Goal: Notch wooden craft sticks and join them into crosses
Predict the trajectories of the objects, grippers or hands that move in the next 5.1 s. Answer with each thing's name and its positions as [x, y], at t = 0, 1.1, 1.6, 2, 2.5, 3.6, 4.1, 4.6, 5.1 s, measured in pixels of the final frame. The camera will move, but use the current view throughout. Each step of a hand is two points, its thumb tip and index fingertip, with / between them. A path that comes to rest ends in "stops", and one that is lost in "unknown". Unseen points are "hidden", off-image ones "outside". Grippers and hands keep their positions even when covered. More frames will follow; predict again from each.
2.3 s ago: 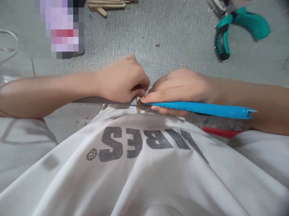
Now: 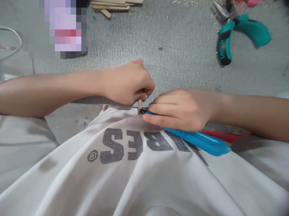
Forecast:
blue utility knife: [186, 133] hidden [227, 41] [221, 37] [198, 42] [248, 88] [186, 126] [181, 125] [188, 126]
left hand: [137, 93]/[136, 102] [141, 93]/[137, 102] [142, 94]/[136, 101] [142, 94]/[136, 100] [141, 94]/[136, 101] [143, 90]/[140, 96] [143, 94]/[139, 97] stops

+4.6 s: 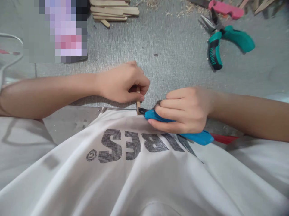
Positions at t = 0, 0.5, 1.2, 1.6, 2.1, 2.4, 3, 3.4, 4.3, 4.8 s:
blue utility knife: [177, 127] [184, 127] [179, 134] [188, 113] [218, 83] [193, 99] [183, 111] [182, 112] [181, 113] [179, 112]
wooden craft stick: [138, 103] [138, 103] [140, 103] [145, 85] [146, 79] [144, 87] stops
left hand: [140, 97]/[135, 99] [141, 97]/[136, 100] [140, 94]/[133, 99] [140, 76]/[138, 85] [139, 77]/[142, 77] [138, 80]/[135, 87] [137, 82]/[133, 89] stops
right hand: [154, 124]/[152, 124] [156, 136]/[149, 120] [155, 123]/[150, 120] [165, 107]/[158, 100] [166, 80]/[162, 72] [162, 100]/[149, 90] [160, 108]/[153, 104] [160, 108]/[153, 105] [157, 104]/[150, 103] [154, 104]/[148, 101]

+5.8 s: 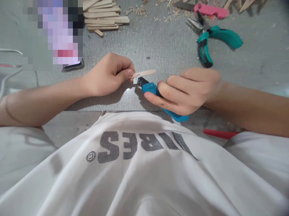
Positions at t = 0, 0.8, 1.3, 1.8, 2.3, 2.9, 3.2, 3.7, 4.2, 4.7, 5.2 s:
blue utility knife: [163, 101] [167, 105] [171, 105] [169, 105] [170, 107] [170, 105] [171, 101] [170, 106] stops
wooden craft stick: [143, 73] [142, 78] [141, 79] [142, 82] stops
left hand: [133, 74]/[128, 83] [130, 76]/[130, 84] [129, 77]/[129, 86] [130, 78]/[129, 86] [131, 79]/[130, 88] [131, 79]/[129, 88] [130, 78]/[129, 87] [130, 78]/[127, 87] [131, 78]/[126, 86] [131, 77]/[128, 86] [132, 79]/[129, 87]
right hand: [150, 91]/[141, 93] [149, 99]/[146, 96] [152, 97]/[152, 94] [151, 100]/[150, 98] [152, 100]/[151, 99] [152, 100]/[149, 98] [156, 97]/[151, 91] [153, 105]/[146, 101] [153, 98]/[150, 98] [154, 101]/[152, 100] [153, 101]/[150, 100]

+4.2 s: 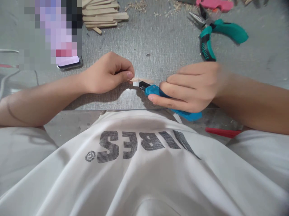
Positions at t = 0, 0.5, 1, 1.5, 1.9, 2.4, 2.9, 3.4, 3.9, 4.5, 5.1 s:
blue utility knife: [171, 102] [173, 104] [171, 104] [172, 104] [174, 106] [186, 90] [209, 39] [193, 88] [185, 88] [183, 91] [181, 91]
wooden craft stick: [141, 80] [141, 80] [142, 81] [142, 82] [141, 82] [137, 93] [137, 93] [134, 98] [136, 96] [136, 95] [135, 92]
left hand: [131, 77]/[126, 85] [130, 76]/[128, 84] [132, 78]/[129, 85] [133, 78]/[129, 86] [132, 79]/[128, 85] [130, 83]/[126, 90] [131, 84]/[126, 88] [130, 86]/[127, 90] [131, 84]/[128, 87] [129, 84]/[126, 86] [132, 91]/[125, 89]
right hand: [153, 96]/[150, 97] [155, 100]/[152, 98] [154, 99]/[151, 98] [154, 101]/[150, 98] [154, 102]/[154, 98] [156, 86]/[154, 75] [166, 42]/[158, 44] [155, 95]/[145, 90] [150, 90]/[139, 90] [148, 91]/[140, 93] [149, 91]/[139, 95]

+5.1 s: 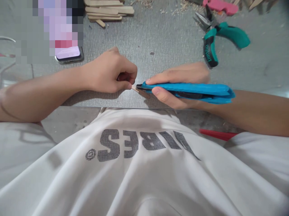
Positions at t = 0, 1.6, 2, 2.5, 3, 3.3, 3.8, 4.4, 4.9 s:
blue utility knife: [186, 91] [190, 93] [209, 59] [205, 82] [193, 93] [188, 97] [189, 98] [187, 99] [184, 100]
wooden craft stick: [137, 91] [140, 84] [144, 84] [142, 82] [143, 83] [143, 83] stops
left hand: [134, 89]/[127, 87] [137, 77]/[128, 84] [135, 77]/[130, 83] stops
right hand: [152, 90]/[142, 93] [154, 84]/[146, 81] [162, 58]/[153, 67] [162, 79]/[153, 76] unknown

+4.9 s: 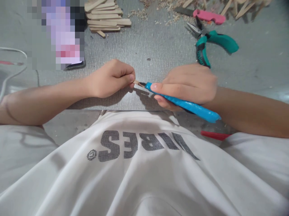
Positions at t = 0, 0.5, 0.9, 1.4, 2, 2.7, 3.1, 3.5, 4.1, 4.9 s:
blue utility knife: [180, 102] [179, 98] [188, 85] [198, 62] [204, 65] [177, 101] [175, 103] [176, 102] [167, 101] [165, 98]
wooden craft stick: [140, 85] [141, 86] [141, 85] [144, 84] [143, 82] [142, 80] [142, 81] [142, 83] [143, 80] [142, 72]
left hand: [133, 80]/[127, 89] [134, 80]/[128, 90] [136, 80]/[127, 89] [135, 79]/[129, 88] [134, 77]/[131, 87] [138, 77]/[131, 87] [137, 78]/[129, 87] [135, 79]/[129, 89] [139, 80]/[129, 87] [145, 67]/[130, 81]
right hand: [151, 99]/[143, 96] [151, 98]/[145, 93] [154, 82]/[144, 83] [157, 62]/[148, 68] [159, 65]/[153, 67] [150, 102]/[153, 93] [149, 104]/[152, 96] [148, 106]/[150, 96] [145, 105]/[145, 101] [146, 96]/[146, 92]

